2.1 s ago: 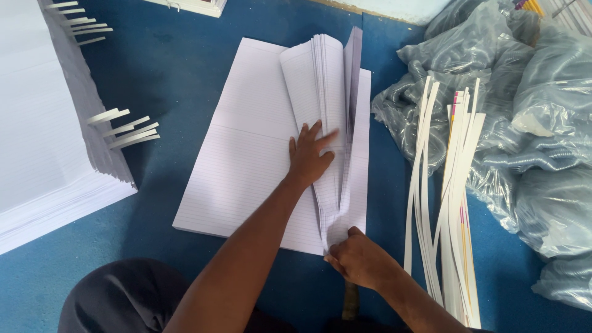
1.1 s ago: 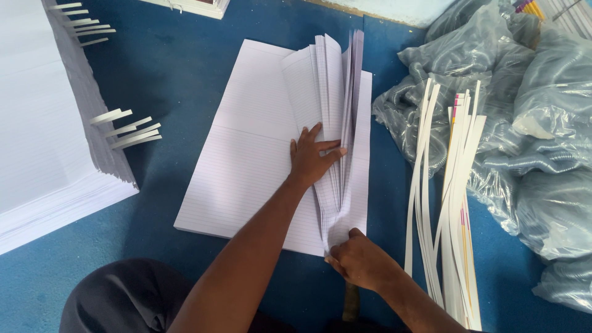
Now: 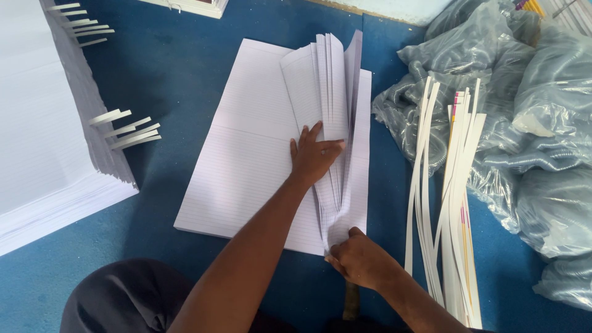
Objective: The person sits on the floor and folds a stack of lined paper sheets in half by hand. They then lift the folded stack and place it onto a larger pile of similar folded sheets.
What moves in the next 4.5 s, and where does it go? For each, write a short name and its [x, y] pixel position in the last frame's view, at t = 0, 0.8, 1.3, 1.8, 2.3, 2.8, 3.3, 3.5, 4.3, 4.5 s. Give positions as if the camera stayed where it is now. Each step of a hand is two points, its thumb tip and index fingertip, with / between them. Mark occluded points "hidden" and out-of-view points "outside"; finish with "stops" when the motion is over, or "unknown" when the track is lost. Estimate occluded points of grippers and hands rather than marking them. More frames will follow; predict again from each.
left hand: [343, 146]/[341, 146] [346, 153]/[339, 147] [339, 153]/[333, 124] [345, 147]/[343, 147] [351, 155]/[343, 146] stops

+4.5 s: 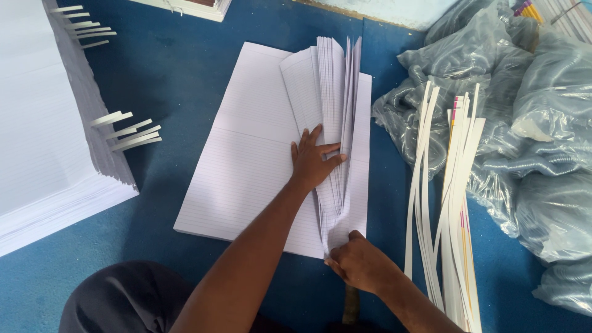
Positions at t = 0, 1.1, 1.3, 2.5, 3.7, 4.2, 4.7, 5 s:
batch of lined paper sheets: [278, 146] [276, 146] [276, 146] [278, 147] [279, 147] [290, 147] [296, 151] [301, 155]
left hand: [346, 158]/[339, 149] [346, 155]/[341, 154] [349, 158]/[341, 151] [343, 159]/[339, 154] [349, 151]/[313, 116] [342, 148]/[301, 120] [350, 155]/[343, 165] [365, 221]/[351, 248]
right hand: [324, 268]/[342, 271] [323, 267]/[342, 270] [323, 267]/[341, 271] [324, 269]/[342, 273] [325, 237]/[350, 195] [348, 224]/[356, 206] [358, 220]/[365, 211] [365, 218]/[362, 212]

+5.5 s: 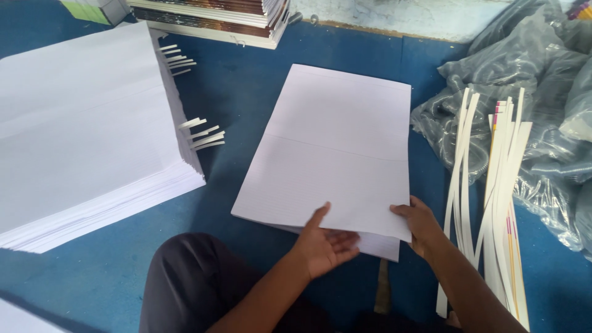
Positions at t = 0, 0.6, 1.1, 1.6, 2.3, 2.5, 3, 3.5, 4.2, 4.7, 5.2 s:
batch of lined paper sheets: [334, 149] [332, 153] [329, 156] [333, 157] [329, 149] [309, 137] [153, 135] outside outside outside outside
left hand: [326, 204]/[341, 233] [242, 183]/[254, 184] [256, 166]/[254, 177] [265, 176]/[259, 167] [251, 159]/[246, 138] [223, 149]/[216, 122] [78, 165]/[68, 134] outside outside outside outside
right hand: [392, 205]/[394, 200] [390, 213]/[390, 207] [385, 215]/[390, 211] [385, 210]/[393, 207] [407, 191]/[409, 181] [398, 179]/[398, 157] [306, 153]/[308, 127] [175, 159]/[171, 130] [16, 243]/[2, 215] outside [15, 329]/[18, 307]

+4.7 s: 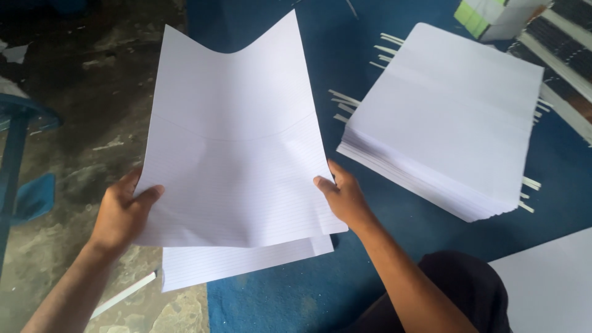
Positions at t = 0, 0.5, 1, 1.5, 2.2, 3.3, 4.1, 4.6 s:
batch of lined paper sheets: [236, 141] [231, 158] [235, 171] [232, 173] [231, 173] [232, 178] stops
left hand: [157, 188]/[158, 169] [164, 211]/[161, 194] [174, 229]/[169, 214] [171, 234]/[165, 223] [172, 233]/[167, 229] [190, 208]/[164, 194] [379, 168]/[370, 148] [525, 217]/[525, 195]
right hand: [316, 178]/[321, 160] [301, 192]/[303, 179] [305, 203]/[311, 197] [314, 210]/[317, 202] [312, 208]/[313, 198] [311, 194]/[321, 186] [460, 176]/[470, 162] [567, 245]/[573, 231]

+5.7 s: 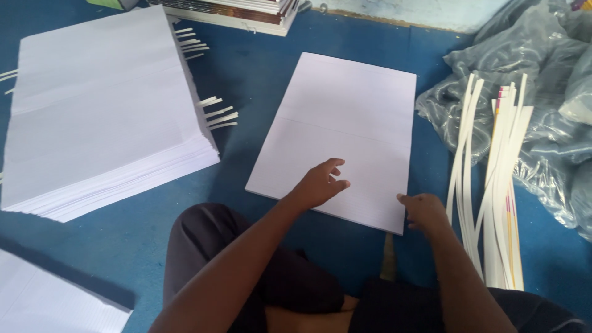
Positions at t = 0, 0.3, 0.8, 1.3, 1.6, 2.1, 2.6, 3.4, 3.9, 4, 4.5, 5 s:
stack of lined paper sheets: [340, 134] [340, 134] [342, 128] [341, 128] [341, 127] [340, 127] [335, 127] stops
left hand: [348, 184]/[342, 162] [357, 192]/[351, 174] [356, 187]/[350, 178] [373, 176]/[372, 174] [376, 173]/[375, 170] [372, 155]/[373, 161] [349, 140]/[370, 156] [334, 122]/[362, 134] [328, 119]/[355, 130] [326, 119]/[354, 131] [336, 112]/[354, 125] [357, 110]/[363, 120]
right hand: [399, 196]/[412, 205] [393, 198]/[405, 210] [397, 196]/[402, 212] [395, 206]/[398, 224] [392, 205]/[398, 225] [376, 192]/[387, 199] [360, 215]/[364, 218] [360, 223]/[378, 232] stops

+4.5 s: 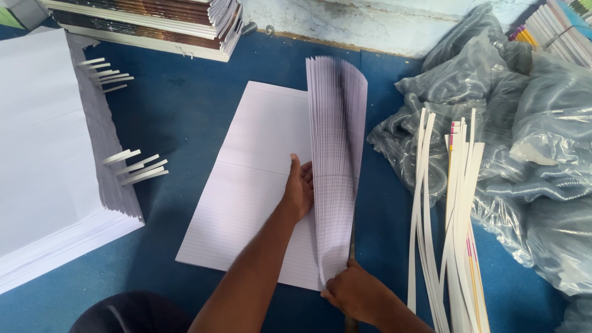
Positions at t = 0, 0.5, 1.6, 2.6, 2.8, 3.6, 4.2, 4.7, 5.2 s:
left hand: [292, 155]/[315, 164] [316, 156]/[324, 160] [320, 159]/[323, 159] [324, 165]/[320, 160] [320, 176]/[301, 152] [330, 168]/[326, 167] [328, 170]/[329, 176] [320, 174]/[306, 151] [333, 166]/[329, 163]

